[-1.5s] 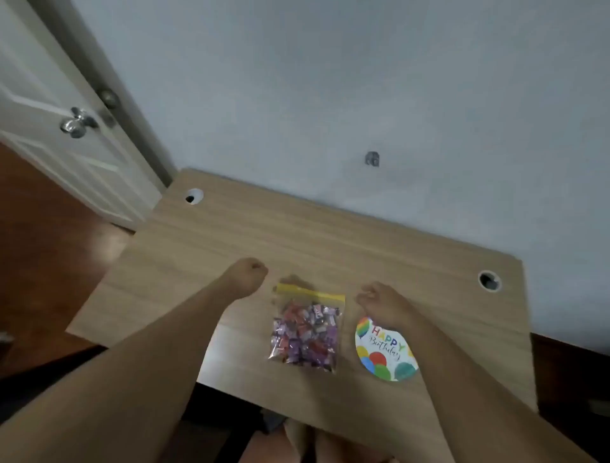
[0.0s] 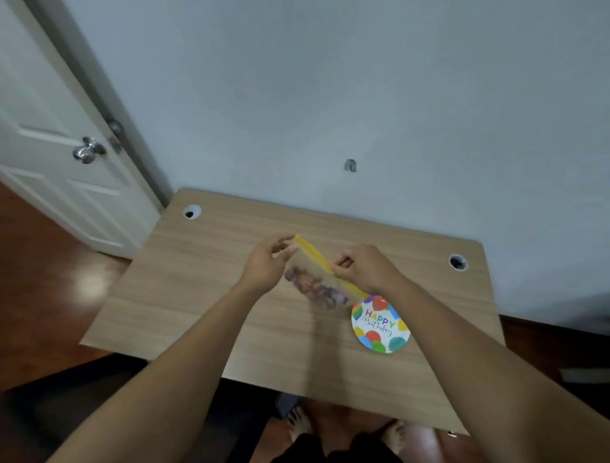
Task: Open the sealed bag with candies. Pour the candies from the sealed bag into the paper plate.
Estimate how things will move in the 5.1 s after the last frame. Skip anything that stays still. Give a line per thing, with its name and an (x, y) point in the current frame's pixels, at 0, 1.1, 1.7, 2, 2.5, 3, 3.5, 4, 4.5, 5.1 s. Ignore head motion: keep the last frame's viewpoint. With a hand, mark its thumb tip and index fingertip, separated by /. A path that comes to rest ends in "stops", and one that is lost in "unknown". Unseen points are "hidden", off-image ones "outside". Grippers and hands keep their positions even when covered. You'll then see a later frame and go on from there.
clear zip bag with yellow seal: (322, 279) (339, 298) (344, 280) (354, 278) (384, 287) (395, 299) (395, 335) (395, 345) (397, 347) (401, 353)
left hand: (292, 248)/(292, 244) (327, 273)/(333, 280) (308, 274)/(312, 282) (318, 288)/(321, 294) (366, 314)/(365, 265) (377, 290)/(383, 286) (390, 314)/(377, 314) (387, 329)/(370, 323) (385, 335)/(391, 332) (390, 339)/(391, 346)
right hand: (339, 271)/(341, 274) (337, 270)/(343, 275) (379, 253)/(378, 260) (384, 251)/(384, 255) (392, 252)/(396, 255) (430, 261)/(397, 282) (399, 311)/(393, 320) (396, 327)/(393, 345) (395, 329)/(389, 337) (399, 339)/(394, 345)

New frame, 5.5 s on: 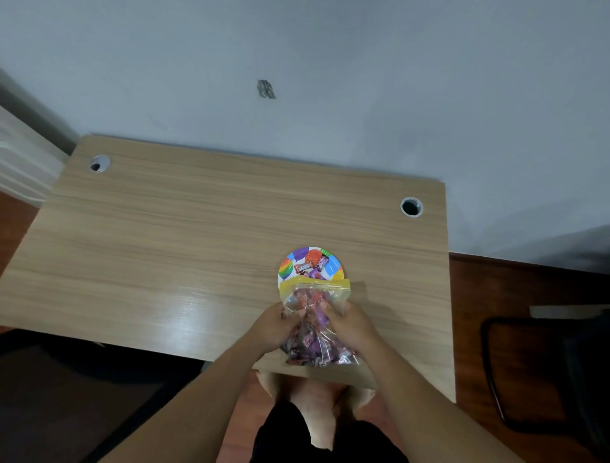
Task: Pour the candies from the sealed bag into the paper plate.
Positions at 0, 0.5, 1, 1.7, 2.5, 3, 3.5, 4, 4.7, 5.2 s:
left hand: (307, 308)/(306, 312) (310, 316)/(305, 319) (315, 320)/(311, 318) (317, 324)/(313, 321) (313, 330)/(307, 315) (308, 325)/(310, 330) (312, 318)/(312, 321) (309, 319)/(310, 317) stops
right hand: (325, 303)/(322, 318) (326, 310)/(327, 320) (331, 313)/(333, 320) (334, 312)/(333, 318) (335, 303)/(337, 326) (326, 321)/(323, 323) (325, 318)/(325, 318) (329, 309)/(326, 318) (329, 307)/(327, 319) (334, 328)/(331, 328)

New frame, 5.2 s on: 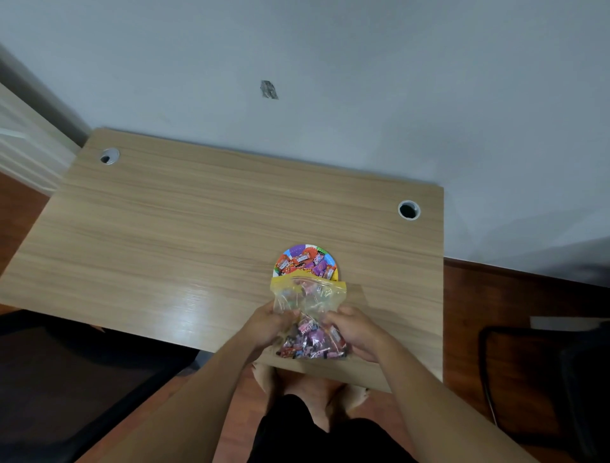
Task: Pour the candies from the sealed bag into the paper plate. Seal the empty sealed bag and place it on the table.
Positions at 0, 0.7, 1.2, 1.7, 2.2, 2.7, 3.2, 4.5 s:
clear zip bag with yellow seal: (310, 317) (308, 318) (310, 318) (312, 319) (310, 313) (299, 315) (297, 315) (212, 184)
left hand: (299, 309)/(301, 309) (307, 322)/(305, 318) (300, 315)/(303, 319) (305, 319)/(306, 318) (284, 284)/(292, 292) (274, 289)/(277, 308) (274, 276)/(284, 297) (177, 154)/(181, 163)
right hand: (324, 323)/(321, 323) (317, 318)/(315, 316) (323, 315)/(323, 320) (325, 314)/(324, 321) (324, 292)/(325, 310) (313, 309)/(308, 304) (313, 306)/(308, 305) (251, 195)/(270, 200)

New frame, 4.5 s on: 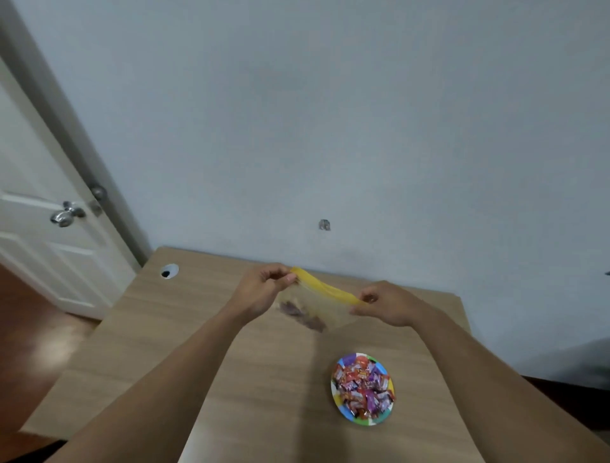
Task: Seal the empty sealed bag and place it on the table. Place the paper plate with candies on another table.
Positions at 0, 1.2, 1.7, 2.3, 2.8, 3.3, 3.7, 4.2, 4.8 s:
clear zip bag with yellow seal: (316, 301) (301, 298) (292, 292) (280, 291) (277, 305) (277, 357) (273, 375) (271, 365) (285, 349)
left hand: (292, 278)/(292, 285) (282, 264)/(280, 270) (258, 256)/(258, 264) (244, 253)/(244, 262) (238, 275)/(239, 281) (234, 332)/(235, 337) (232, 352)/(233, 356) (239, 345)/(235, 342) (309, 355)/(310, 347)
right hand: (347, 309)/(362, 313) (285, 267)/(293, 274) (278, 270)/(290, 276) (294, 280)/(301, 284) (297, 299)/(309, 306) (296, 348)/(316, 344) (300, 370)/(310, 368) (351, 362)/(350, 346) (405, 395)/(403, 399)

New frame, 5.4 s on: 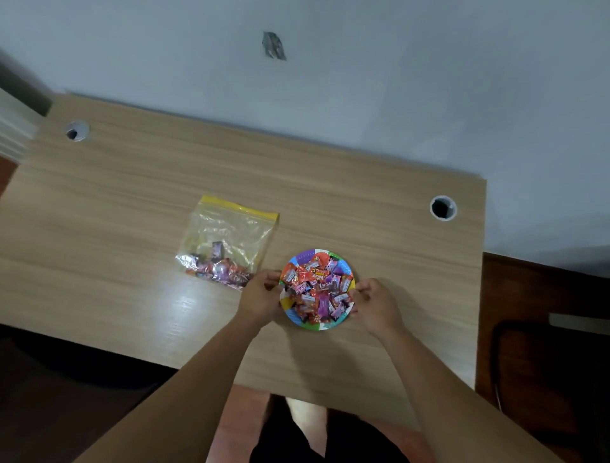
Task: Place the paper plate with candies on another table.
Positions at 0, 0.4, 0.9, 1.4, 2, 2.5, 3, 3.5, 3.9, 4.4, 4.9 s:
colorful birthday paper plate: (317, 290) (325, 277) (381, 280) (508, 445) outside outside outside outside hidden hidden outside
left hand: (284, 286)/(286, 279) (280, 268)/(286, 265) (329, 252)/(337, 248) (450, 388)/(465, 388) outside outside outside outside unknown
right hand: (354, 293)/(355, 293) (364, 285)/(366, 286) (433, 307)/(434, 304) outside outside outside unknown

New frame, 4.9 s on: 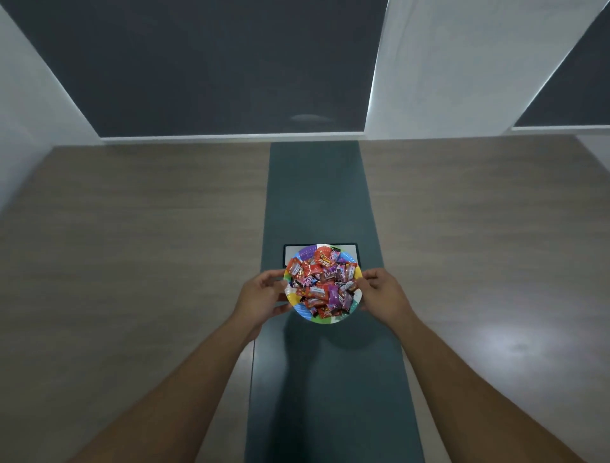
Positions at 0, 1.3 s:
colorful birthday paper plate: (323, 284) (319, 255)
left hand: (288, 283)/(291, 276) (284, 253)/(286, 257)
right hand: (357, 278)/(359, 281) (355, 258)/(354, 261)

